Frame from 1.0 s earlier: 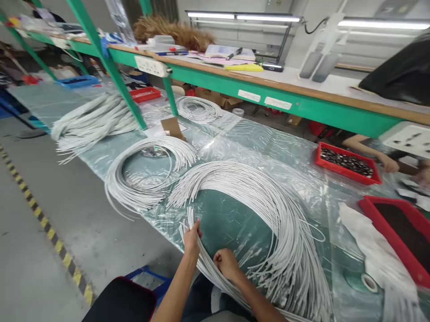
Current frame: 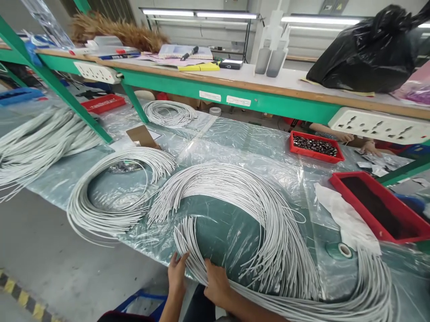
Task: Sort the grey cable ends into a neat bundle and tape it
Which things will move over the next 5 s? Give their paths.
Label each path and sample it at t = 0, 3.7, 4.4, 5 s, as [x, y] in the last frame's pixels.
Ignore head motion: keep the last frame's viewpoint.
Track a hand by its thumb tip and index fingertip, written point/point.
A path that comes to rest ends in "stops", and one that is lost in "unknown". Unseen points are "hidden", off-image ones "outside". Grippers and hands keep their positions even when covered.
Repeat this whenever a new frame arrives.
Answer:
bundle of grey cables: [235, 292] [238, 251] [248, 230] [256, 236]
left hand: [186, 249]/[181, 248] [250, 256]/[236, 240] [261, 238]/[254, 236] [265, 243]/[264, 245]
right hand: [211, 289]/[205, 268] [248, 228]/[228, 203] [291, 197]/[275, 194] [287, 220]/[274, 205]

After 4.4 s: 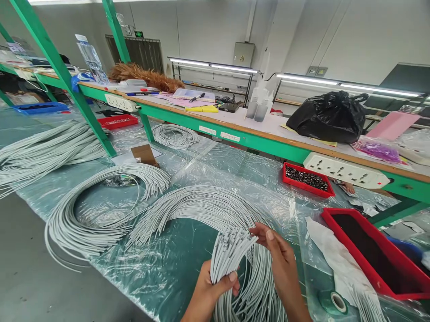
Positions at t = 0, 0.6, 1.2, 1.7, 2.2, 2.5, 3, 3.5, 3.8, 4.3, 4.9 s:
bundle of grey cables: [226, 261] [233, 268] [225, 270] [220, 277] [216, 277] [215, 278] [222, 281] [221, 280] [220, 279] [214, 278] [213, 277]
left hand: [237, 270]/[232, 268] [239, 276]/[240, 279] [230, 283]/[227, 275] [228, 289]/[222, 288] [227, 288]/[222, 294] [225, 290]/[219, 291] [238, 298]/[233, 291] [237, 295]/[231, 300] [238, 295]/[229, 306] [229, 285]/[224, 291] [224, 287]/[218, 284]
right hand: [270, 229]/[257, 224] [262, 253]/[255, 236] [240, 276]/[237, 281] [240, 271]/[240, 283] [258, 263]/[251, 276] [236, 273]/[237, 293] [254, 267]/[239, 257] [240, 275]/[236, 258] [242, 270]/[230, 263] [259, 261]/[248, 276] [258, 258]/[250, 272]

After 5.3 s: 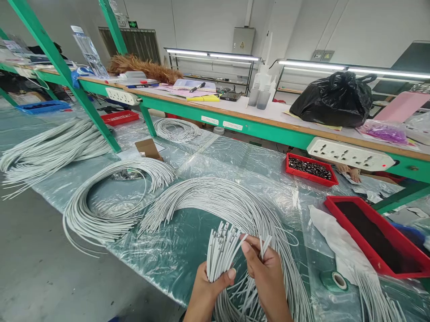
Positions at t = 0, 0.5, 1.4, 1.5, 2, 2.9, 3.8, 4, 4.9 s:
left hand: [234, 263]/[230, 272] [231, 265]/[225, 263] [230, 264]/[228, 275] [231, 265]/[227, 279] [229, 263]/[227, 273] [231, 263]/[227, 277] [231, 263]/[227, 267] [227, 258]/[224, 274] [230, 260]/[227, 272]
right hand: [245, 242]/[239, 242] [261, 237]/[252, 251] [239, 244]/[238, 245] [237, 245]/[234, 246] [246, 241]/[241, 254] [245, 238]/[240, 237] [243, 234]/[238, 238] [262, 231]/[255, 247] [234, 241]/[234, 247]

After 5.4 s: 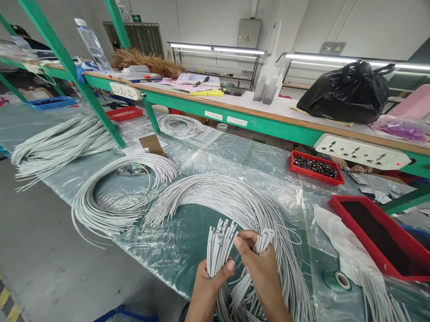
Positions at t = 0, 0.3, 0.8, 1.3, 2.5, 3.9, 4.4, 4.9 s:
bundle of grey cables: [219, 250] [217, 251] [218, 251] [218, 251] [216, 250] [222, 256] [225, 260] [226, 259]
left hand: [233, 257]/[231, 263] [229, 255]/[228, 259] [231, 256]/[229, 267] [232, 257]/[229, 262] [228, 255]/[223, 266] [239, 265]/[236, 261] [242, 275]/[237, 254] [242, 270]/[242, 257]
right hand: [238, 236]/[238, 242] [256, 229]/[253, 251] [240, 235]/[238, 236] [243, 236]/[241, 239] [255, 233]/[252, 254] [242, 235]/[244, 252] [234, 237]/[233, 242] [244, 234]/[261, 213]

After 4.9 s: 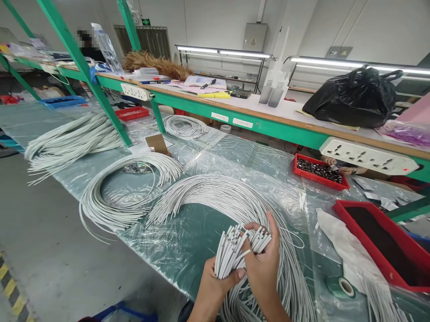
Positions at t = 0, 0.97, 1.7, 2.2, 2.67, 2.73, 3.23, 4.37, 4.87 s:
bundle of grey cables: [230, 256] [241, 247] [242, 257] [231, 238] [248, 248] [247, 248] [257, 248] [278, 262] [262, 250]
left hand: [247, 268]/[246, 255] [255, 254]/[251, 242] [257, 273]/[249, 259] [243, 247]/[239, 247] [254, 250]/[259, 238] [254, 262]/[262, 241] [272, 282]/[268, 262] unknown
right hand: [248, 232]/[265, 213] [259, 224]/[251, 216] [240, 226]/[222, 213] [263, 242]/[249, 199] unknown

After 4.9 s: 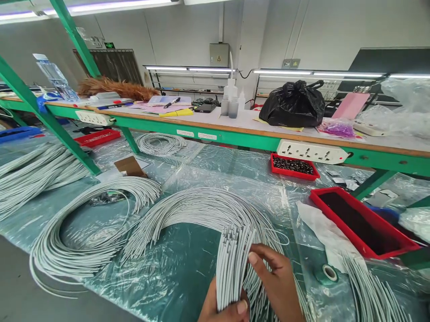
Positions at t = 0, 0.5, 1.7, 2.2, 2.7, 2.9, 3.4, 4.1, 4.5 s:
bundle of grey cables: [232, 268] [223, 265] [220, 264] [228, 264] [227, 259] [225, 257] [223, 260] [220, 263] [219, 263]
right hand: [248, 252]/[244, 256] [252, 239]/[250, 246] [239, 241]/[244, 259] [252, 234]/[248, 262] [244, 242]/[246, 269] [247, 239]/[243, 262] [241, 238]/[241, 252] [246, 229]/[242, 239] [238, 233]/[240, 247]

